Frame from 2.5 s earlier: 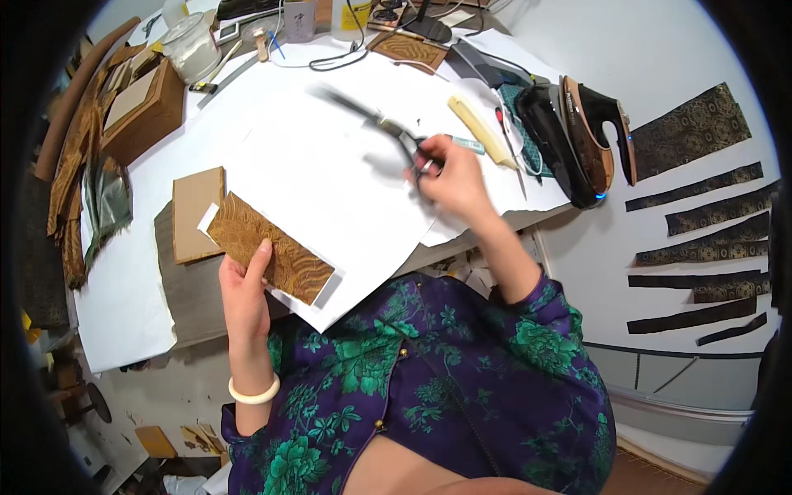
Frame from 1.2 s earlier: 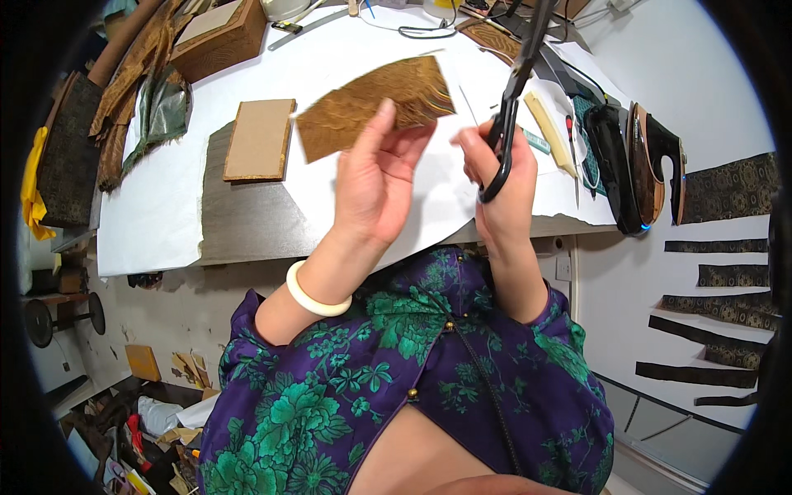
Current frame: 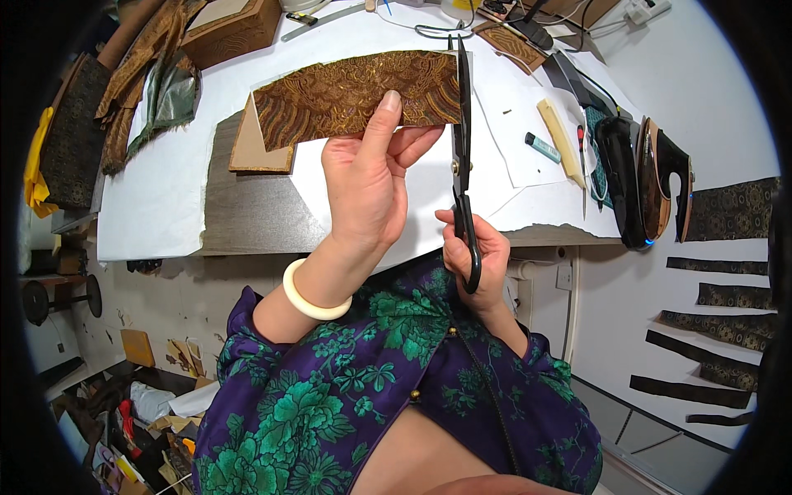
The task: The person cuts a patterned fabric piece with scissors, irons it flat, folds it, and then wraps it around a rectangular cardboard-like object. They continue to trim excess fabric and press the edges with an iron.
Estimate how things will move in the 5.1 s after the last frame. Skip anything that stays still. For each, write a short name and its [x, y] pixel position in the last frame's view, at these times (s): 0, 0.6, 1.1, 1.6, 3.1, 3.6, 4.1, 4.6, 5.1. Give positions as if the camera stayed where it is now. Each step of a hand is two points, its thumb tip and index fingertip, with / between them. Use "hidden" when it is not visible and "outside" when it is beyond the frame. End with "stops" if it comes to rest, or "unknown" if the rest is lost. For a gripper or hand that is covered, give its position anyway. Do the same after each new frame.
black tailor's scissors: [463, 171] [461, 173] [469, 197] [465, 198] [455, 178] [444, 186] [446, 188] stops
brown-gold patterned fabric piece: [359, 95] [361, 95] [343, 89] [343, 93] [370, 119] [374, 119] [376, 122] [373, 125] [393, 151]
left hand: [390, 98]/[406, 90] [386, 97]/[403, 90] [362, 112]/[372, 92] [369, 102]/[378, 91] [358, 106]/[361, 96] [370, 107]/[372, 90] [370, 107]/[376, 91] [356, 95]/[363, 90] [387, 114]/[396, 107]
right hand: [441, 242]/[438, 210] [438, 246]/[437, 219] [480, 271]/[466, 237] [473, 270]/[459, 238] [452, 252]/[446, 217] [441, 258]/[434, 224] [441, 256]/[436, 226] [442, 259]/[437, 229] [445, 257]/[440, 231]

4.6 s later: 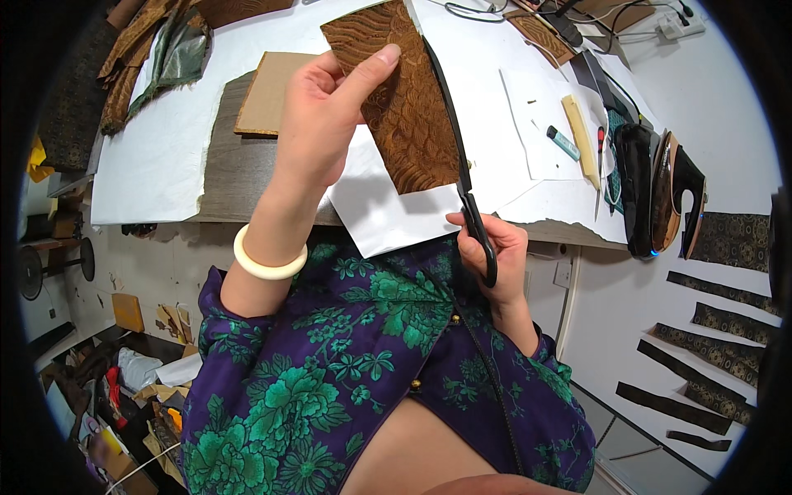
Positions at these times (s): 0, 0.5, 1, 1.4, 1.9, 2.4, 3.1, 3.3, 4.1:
black tailor's scissors: [465, 173] [470, 174] [474, 172] [488, 169] [488, 190] stops
brown-gold patterned fabric piece: [400, 95] [418, 125] [428, 141] [405, 142] [358, 165] [351, 166] [351, 173] [346, 173] [359, 183]
left hand: [386, 61]/[393, 57] [417, 86]/[425, 80] [433, 97]/[436, 99] [421, 95]/[429, 98] [399, 118]/[394, 138] [388, 114]/[371, 140] [388, 116]/[395, 132] [386, 111]/[390, 131] [407, 125]/[408, 146]
right hand: [454, 245]/[451, 213] [458, 243]/[454, 216] [462, 241]/[457, 213] [476, 246]/[476, 208] [514, 269]/[497, 230] [512, 266]/[496, 227] [505, 259]/[493, 227] stops

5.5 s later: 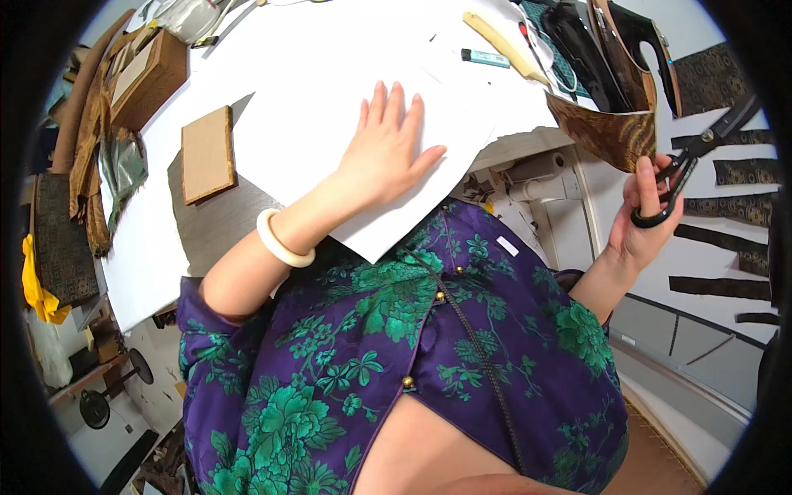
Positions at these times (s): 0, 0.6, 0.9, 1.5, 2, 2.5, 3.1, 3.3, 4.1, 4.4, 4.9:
black tailor's scissors: [703, 144] [649, 138] [676, 131] [484, 91] [410, 138] [407, 134] [404, 136] [404, 138] [401, 141] [401, 143] [408, 135]
brown-gold patterned fabric piece: [606, 132] [552, 124] [580, 126] [314, 47] [263, 57] [264, 61] [255, 61] [250, 62] [242, 64] [238, 65] [269, 64]
large white paper sheet: [359, 136] [322, 138] stops
left hand: [430, 143]/[417, 95] [524, 224]/[522, 210] [543, 222]/[553, 189] [296, 63]/[290, 65] [240, 75]/[248, 66] [239, 74]/[247, 61] [231, 72]/[237, 57] [228, 78]/[233, 60] [219, 83]/[227, 69] [220, 87]/[218, 74] [258, 84]/[258, 68]
right hand: [641, 161]/[656, 156] [611, 122]/[620, 110] [615, 133]/[631, 131] [470, 168]/[468, 138] [454, 219]/[432, 177] [448, 214]/[433, 176] [446, 220]/[430, 177] stops

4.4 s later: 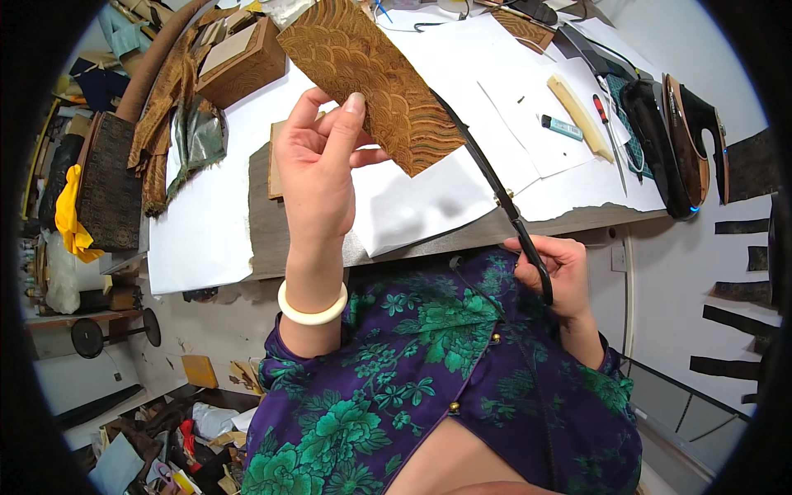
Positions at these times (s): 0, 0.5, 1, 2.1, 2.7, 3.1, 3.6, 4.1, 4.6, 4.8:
black tailor's scissors: [504, 198] [515, 193] [517, 189] [521, 186] [525, 189] [526, 184] [565, 125] [546, 163] stops
brown-gold patterned fabric piece: [372, 83] [401, 92] [419, 104] [441, 123] [447, 131] [458, 142] [414, 154] [429, 183] stops
black and copper cordless iron: [694, 139] [694, 139] [694, 139] [694, 139] [694, 139] [694, 139] [694, 139] [694, 139] [697, 89] [595, 56]
left hand: [357, 99]/[353, 85] [395, 109]/[393, 92] [405, 119]/[408, 103] [432, 139]/[435, 118] [438, 149]/[442, 125] [451, 161]/[455, 136] [406, 169]/[426, 165] [405, 218]/[404, 188] [394, 239]/[389, 221] [379, 235]/[375, 217]
right hand: [511, 273]/[508, 241] [517, 275]/[510, 236] [518, 270]/[511, 232] [518, 263]/[510, 227] [520, 262]/[513, 228] [517, 254]/[514, 223] [561, 163]/[579, 155] [652, 92]/[670, 77] [715, 98]/[727, 103] [654, 54]/[649, 22]

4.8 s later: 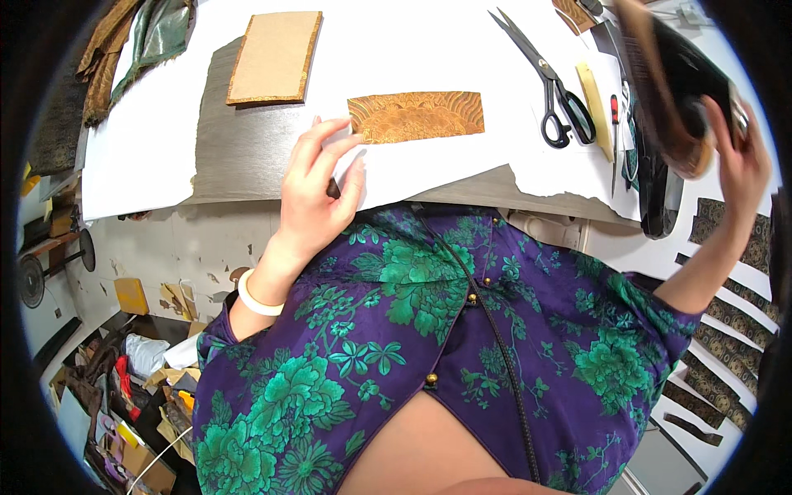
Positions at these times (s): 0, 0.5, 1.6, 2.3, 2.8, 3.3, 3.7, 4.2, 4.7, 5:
black and copper cordless iron: [678, 87] [401, 118] [447, 107] [443, 111] [456, 100] [473, 123] [467, 131] [424, 129] [411, 156] [382, 158]
left hand: [355, 163]/[356, 141] [332, 156]/[319, 135] [291, 142]/[284, 134] [296, 141]/[288, 132] [297, 140]/[293, 131] [300, 141]/[297, 133] [314, 147]/[309, 143] [322, 148]/[319, 145] [333, 144]/[332, 137] [334, 103]/[336, 76]
right hand: [708, 109]/[715, 84] [440, 123]/[464, 73] [389, 95]/[402, 60] [384, 92]/[407, 50] [396, 65]/[423, 35] [426, 104]/[468, 75] [458, 120]/[518, 97] [451, 112]/[479, 81] [429, 72]/[438, 69] [406, 46]/[405, 58]

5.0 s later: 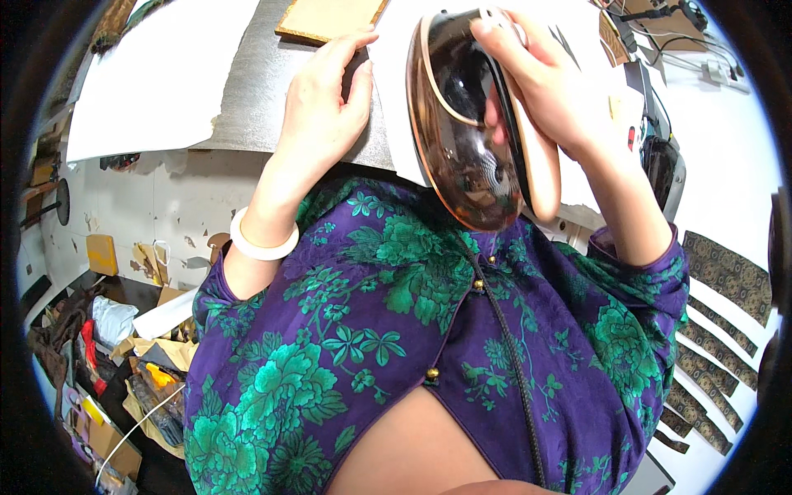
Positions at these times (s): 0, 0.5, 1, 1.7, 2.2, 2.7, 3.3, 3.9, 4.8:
black and copper cordless iron: [478, 119] [486, 111] [508, 74] [515, 78] [510, 90] [509, 103] [502, 107] [500, 86] [502, 98]
left hand: [368, 64]/[376, 37] [372, 71]/[380, 52] [413, 145]/[429, 129] [412, 147]/[424, 133] [393, 137]/[403, 130] [381, 129]/[392, 123] [380, 132]/[392, 128] [374, 131]/[385, 127] [373, 132]/[385, 127]
right hand: [484, 19]/[465, 33] [465, 31]/[475, 28] [512, 70]/[539, 50] [511, 67]/[543, 49] [511, 88]/[546, 68] [517, 109]/[553, 88] [515, 121]/[554, 99] [509, 86]/[554, 73] [512, 103]/[555, 91]

